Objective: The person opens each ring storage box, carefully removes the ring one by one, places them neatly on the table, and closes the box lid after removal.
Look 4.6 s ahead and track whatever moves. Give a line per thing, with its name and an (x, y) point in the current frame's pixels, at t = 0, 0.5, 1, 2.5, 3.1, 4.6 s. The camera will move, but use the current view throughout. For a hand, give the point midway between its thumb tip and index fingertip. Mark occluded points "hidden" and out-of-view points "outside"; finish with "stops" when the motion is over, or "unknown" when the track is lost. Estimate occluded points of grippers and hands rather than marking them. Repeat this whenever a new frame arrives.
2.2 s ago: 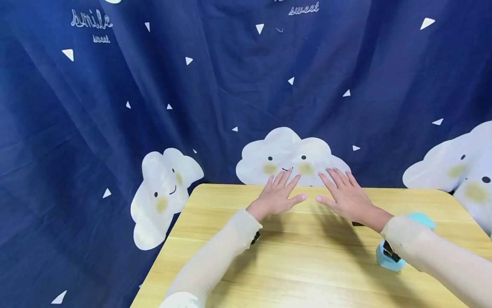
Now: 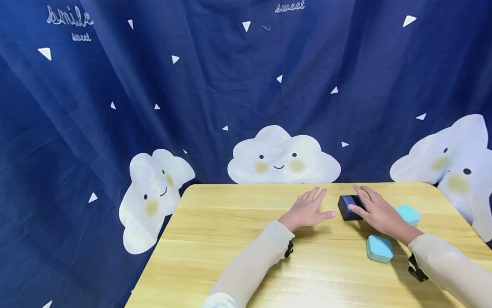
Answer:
dark blue ring box: (351, 207) (351, 207) (353, 209) (349, 209) (340, 212) (306, 232)
left hand: (331, 201) (342, 200) (345, 202) (345, 207) (337, 209) (303, 221)
right hand: (352, 196) (353, 201) (355, 202) (354, 207) (348, 209) (316, 224)

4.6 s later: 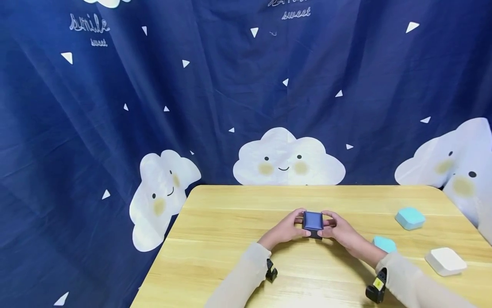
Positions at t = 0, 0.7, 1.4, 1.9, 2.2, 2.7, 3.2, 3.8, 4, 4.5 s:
dark blue ring box: (313, 223) (298, 229) (283, 234) (272, 234) (266, 235) (260, 235) (253, 236) (246, 236) stops
left hand: (308, 222) (293, 227) (278, 231) (267, 233) (261, 234) (254, 234) (247, 235) (240, 235) (239, 235) (236, 237)
right hand: (320, 224) (304, 229) (289, 234) (278, 235) (272, 235) (265, 236) (258, 236) (251, 236) (249, 236) (247, 237)

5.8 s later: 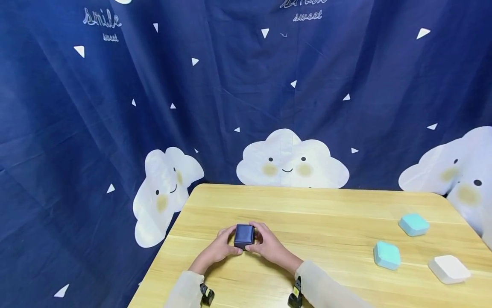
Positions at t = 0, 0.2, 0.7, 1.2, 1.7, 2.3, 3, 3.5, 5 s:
right hand: (246, 236) (245, 236) (246, 234) (246, 232) (246, 229) (246, 225) (247, 220) (252, 222) (241, 241)

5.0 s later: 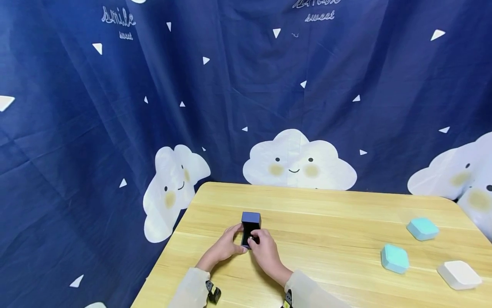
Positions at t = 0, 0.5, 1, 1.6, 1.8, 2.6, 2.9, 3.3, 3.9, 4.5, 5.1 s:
small gold ring: (251, 238) (251, 237) (251, 237) (251, 238) (252, 238) (253, 239) (254, 246) (251, 254) (247, 262) (247, 266) (247, 267)
right hand: (248, 239) (248, 238) (248, 239) (251, 238) (250, 237) (253, 240) (253, 246) (250, 257) (245, 264) stops

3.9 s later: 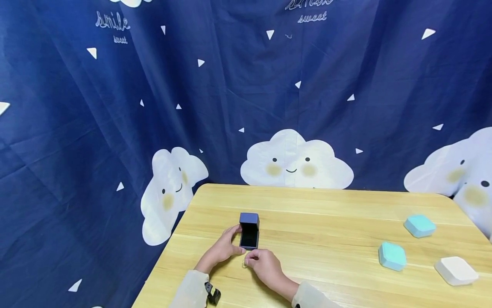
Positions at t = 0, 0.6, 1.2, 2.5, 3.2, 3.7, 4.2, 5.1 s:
right hand: (243, 265) (242, 268) (244, 268) (244, 238) (250, 222) (255, 215) stops

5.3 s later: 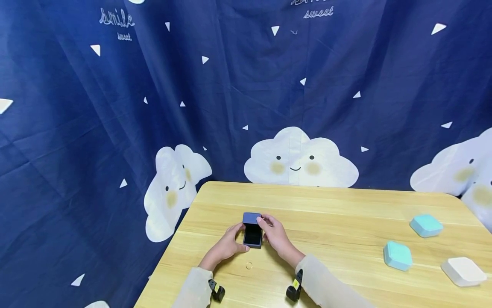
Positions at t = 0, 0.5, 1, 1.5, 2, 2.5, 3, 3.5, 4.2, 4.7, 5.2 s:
left hand: (246, 237) (247, 237) (246, 237) (246, 236) (246, 237) (246, 237) (246, 238) (246, 237) (248, 234) (246, 225) (258, 217)
right hand: (259, 218) (258, 220) (258, 223) (257, 227) (258, 234) (257, 234) (257, 234) (257, 234) (258, 232) (262, 231) (272, 225)

